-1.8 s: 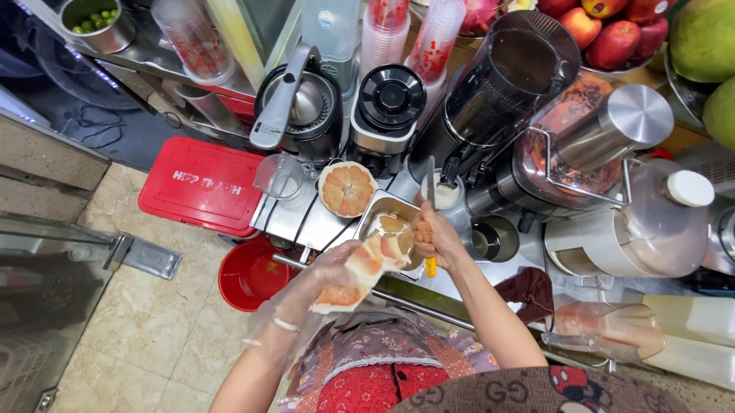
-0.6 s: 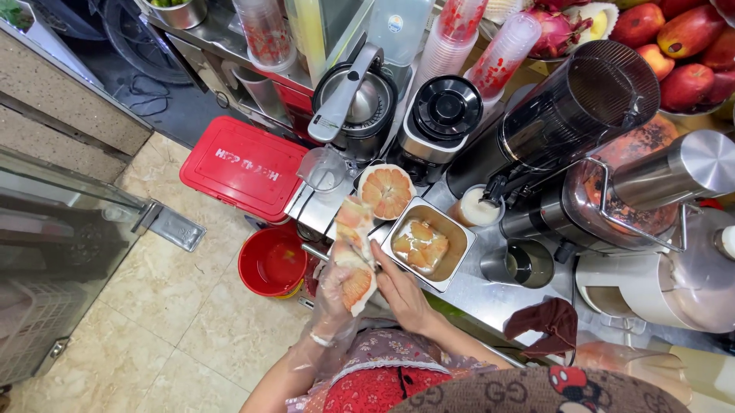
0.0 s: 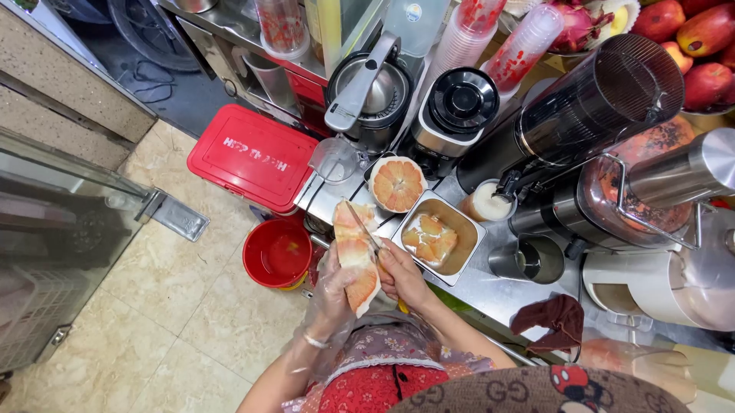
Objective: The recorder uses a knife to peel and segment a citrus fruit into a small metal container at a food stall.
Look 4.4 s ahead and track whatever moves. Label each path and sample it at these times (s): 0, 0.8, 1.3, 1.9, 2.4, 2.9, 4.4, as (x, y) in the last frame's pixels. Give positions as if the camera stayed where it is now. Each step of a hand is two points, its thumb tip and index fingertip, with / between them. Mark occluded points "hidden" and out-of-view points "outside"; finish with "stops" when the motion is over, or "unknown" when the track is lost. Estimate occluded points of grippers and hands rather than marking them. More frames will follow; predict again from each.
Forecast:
yellow-handled knife: (376, 248) (387, 261) (410, 257) (434, 243) (405, 258) (418, 247) (434, 226)
peeled, split-open pomelo half: (356, 257) (394, 245) (418, 251) (409, 255) (413, 255) (414, 257) (412, 275)
left hand: (352, 270)/(362, 241) (399, 268)/(397, 233) (405, 256)/(413, 236) (411, 267)/(411, 234) (408, 264)/(417, 237) (406, 255)/(420, 233) (415, 281)/(420, 251)
right hand: (383, 254)/(368, 241) (396, 265)/(389, 248) (417, 268)/(413, 243) (443, 249)/(431, 238) (417, 267)/(413, 244) (426, 260)/(421, 244) (421, 234)/(419, 239)

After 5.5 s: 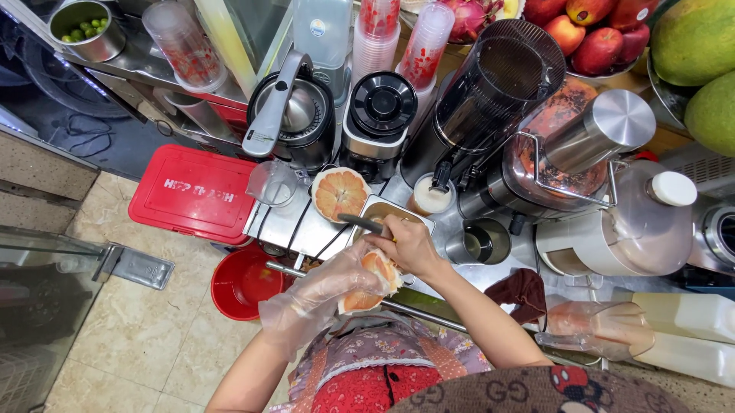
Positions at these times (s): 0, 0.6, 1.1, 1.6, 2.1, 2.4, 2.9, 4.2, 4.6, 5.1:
yellow-handled knife: (371, 226) (379, 220) (458, 183) hidden hidden hidden (513, 169) (362, 262) (376, 267) (384, 242)
peeled, split-open pomelo half: (371, 281) (364, 278) (346, 238) (366, 227) (367, 207) (377, 202) (363, 202) (349, 263) (349, 263) (356, 267)
left hand: (373, 281)/(391, 249) (357, 290)/(382, 269) (339, 244)/(347, 225) (349, 228)/(353, 213) (352, 217)/(354, 203) (359, 211)/(363, 194) (355, 236)/(351, 192) (327, 266)/(351, 242) (333, 267)/(351, 243) (351, 280)/(366, 247)
right hand: (368, 241)/(389, 238) (368, 234)/(380, 238) (439, 186)/(447, 180) (491, 66)/(488, 63) (472, 60)/(461, 63) (479, 66)/(463, 56) (536, 165)/(505, 124) (374, 277)/(366, 259) (379, 265)/(373, 260) (394, 244)/(384, 244)

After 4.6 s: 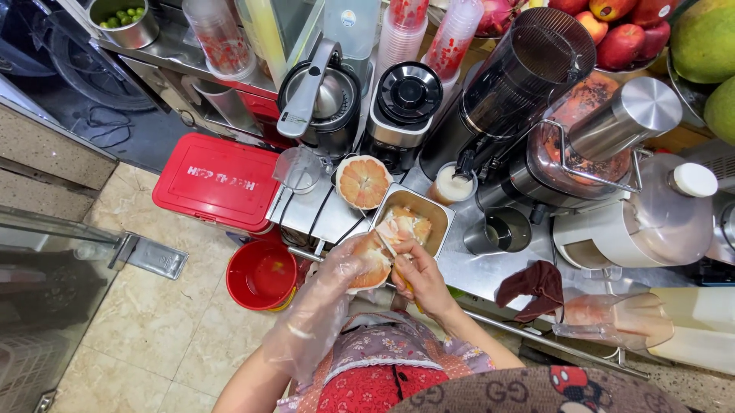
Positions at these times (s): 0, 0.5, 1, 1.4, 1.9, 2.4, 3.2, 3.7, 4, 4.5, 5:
yellow-handled knife: (396, 262) (403, 238) (390, 266) (381, 262) (406, 228) (405, 237) (415, 231) (431, 237) (395, 233) (404, 230) (415, 222)
peeled, split-open pomelo half: (376, 255) (382, 259) (377, 252) (377, 253) (387, 256) (386, 266) (391, 270) (364, 243) (343, 233) (349, 236) (354, 233)
left hand: (361, 258)/(375, 236) (379, 271)/(390, 241) (369, 260)/(383, 232) (381, 273)/(385, 241) (387, 268)/(394, 243) (384, 273)/(397, 244) (385, 283)/(399, 255) (358, 228)/(369, 220) (351, 225)/(360, 217) (358, 237)/(363, 231) (354, 228)/(359, 216)
right hand: (399, 260)/(393, 255) (413, 241)/(404, 240) (405, 271)/(394, 237) (394, 268)/(391, 237) (398, 261)/(404, 233) (394, 244)/(395, 242) (406, 232)/(397, 248) (430, 231)/(417, 226) (387, 245)/(392, 241) (393, 237)/(391, 238) (395, 235)/(393, 238)

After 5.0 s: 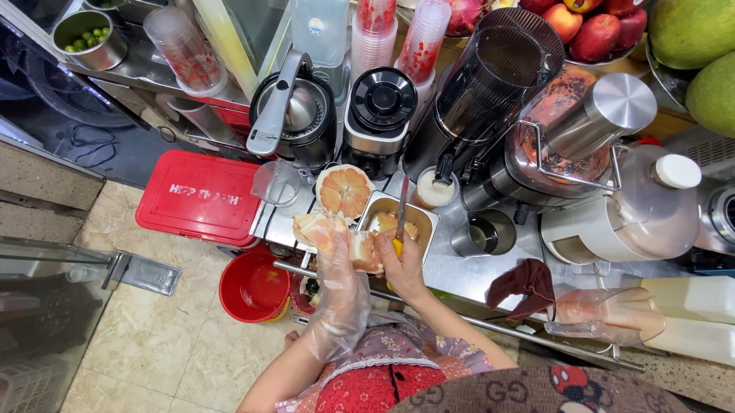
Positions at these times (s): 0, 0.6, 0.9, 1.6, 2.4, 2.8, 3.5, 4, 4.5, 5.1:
yellow-handled knife: (401, 224) (412, 229) (417, 231) (366, 262) (367, 249) (380, 262) (376, 283) (385, 272) (383, 265) (391, 279)
peeled, split-open pomelo half: (339, 240) (339, 236) (333, 238) (326, 241) (345, 249) (352, 248) (370, 268) (367, 263) (364, 268) (373, 261)
left hand: (338, 235)/(344, 222) (330, 227)/(330, 210) (328, 226)/(331, 212) (335, 235)/(330, 225) (346, 245)/(343, 229) (361, 263)/(350, 240) (356, 294)/(366, 259) (363, 277)/(365, 250) (369, 284)/(359, 248) (372, 286)/(370, 251)
right hand: (381, 238)/(380, 242) (390, 233)/(393, 233) (411, 231)/(416, 212) (384, 276)/(382, 240) (380, 267)/(368, 240) (391, 265)/(382, 264) (389, 292)/(374, 267) (393, 274)/(381, 257) (390, 266)/(378, 256) (398, 294)/(383, 257)

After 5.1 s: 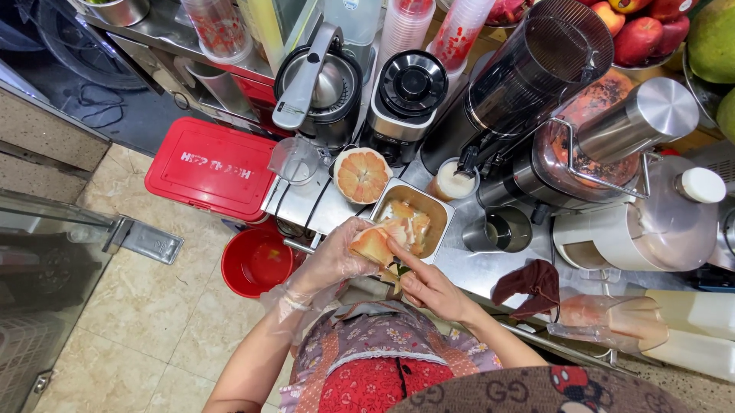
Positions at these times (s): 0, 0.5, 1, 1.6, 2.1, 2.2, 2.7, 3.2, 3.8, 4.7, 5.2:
yellow-handled knife: (396, 263) (396, 267) (398, 264) (396, 263) (401, 228) (389, 239) (383, 231) (408, 222) (399, 238) (388, 219) (395, 215)
peeled, split-open pomelo half: (380, 243) (380, 249) (380, 251) (382, 246) (386, 250) (384, 254) (374, 264) (384, 266) (384, 259) (366, 223) (363, 210)
left hand: (378, 268)/(378, 233) (382, 272)/(382, 237) (381, 271)/(385, 239) (387, 258)/(384, 235) (389, 261)/(382, 240) (393, 266)/(385, 243) (377, 270)/(365, 255) (382, 274)/(379, 246) (382, 257)/(382, 252) (367, 237)/(364, 240) (375, 236)/(369, 240)
right hand: (403, 278)/(390, 241) (408, 281)/(392, 245) (400, 274)/(389, 245) (402, 264)/(388, 241) (394, 260)/(400, 233) (389, 253)/(397, 238) (367, 254)/(371, 248) (409, 219)/(390, 236) (392, 252)/(394, 252) (392, 245)/(396, 244) (391, 231)/(399, 229)

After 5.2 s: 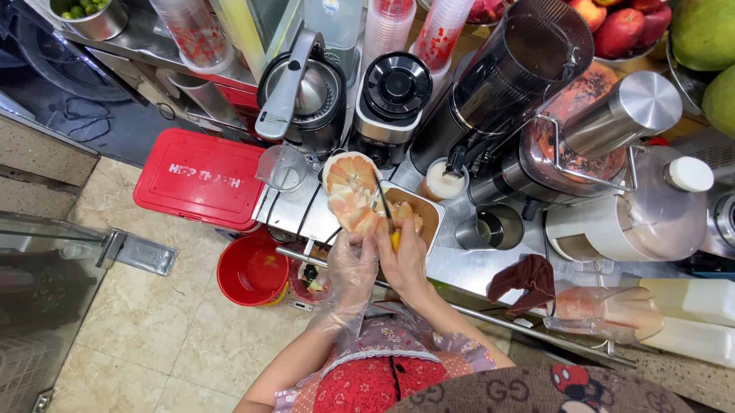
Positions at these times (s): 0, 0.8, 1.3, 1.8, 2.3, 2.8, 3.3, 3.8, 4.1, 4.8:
yellow-handled knife: (388, 215) (371, 239) (350, 255) (341, 243) (347, 243) (394, 225) (419, 234) (422, 249) (430, 255) (390, 262)
peeled, split-open pomelo half: (356, 211) (334, 251) (317, 277) (311, 270) (310, 266) (297, 278) (311, 270) hidden hidden hidden
round pomelo half with white pith: (350, 176) (350, 176) (350, 176) (350, 176) (350, 176) (350, 176) (350, 176) (342, 180) (337, 185) (329, 203)
left hand: (369, 236)/(364, 241) (339, 263)/(338, 272) (313, 286)/(297, 269) (315, 281)/(320, 255) (330, 279)/(332, 261) (331, 288)/(324, 275) (310, 298)/(299, 294) (348, 184)/(329, 199) (338, 189)/(325, 196) (330, 203)/(311, 182)
right hand: (385, 231)/(393, 229) (360, 241)/(354, 256) (341, 260)/(340, 278) (335, 255)/(337, 267) (336, 259)/(343, 266) (377, 230)/(381, 239) (422, 247)/(429, 243) (417, 265)/(425, 248) (419, 265)/(419, 253) (396, 269)/(385, 241)

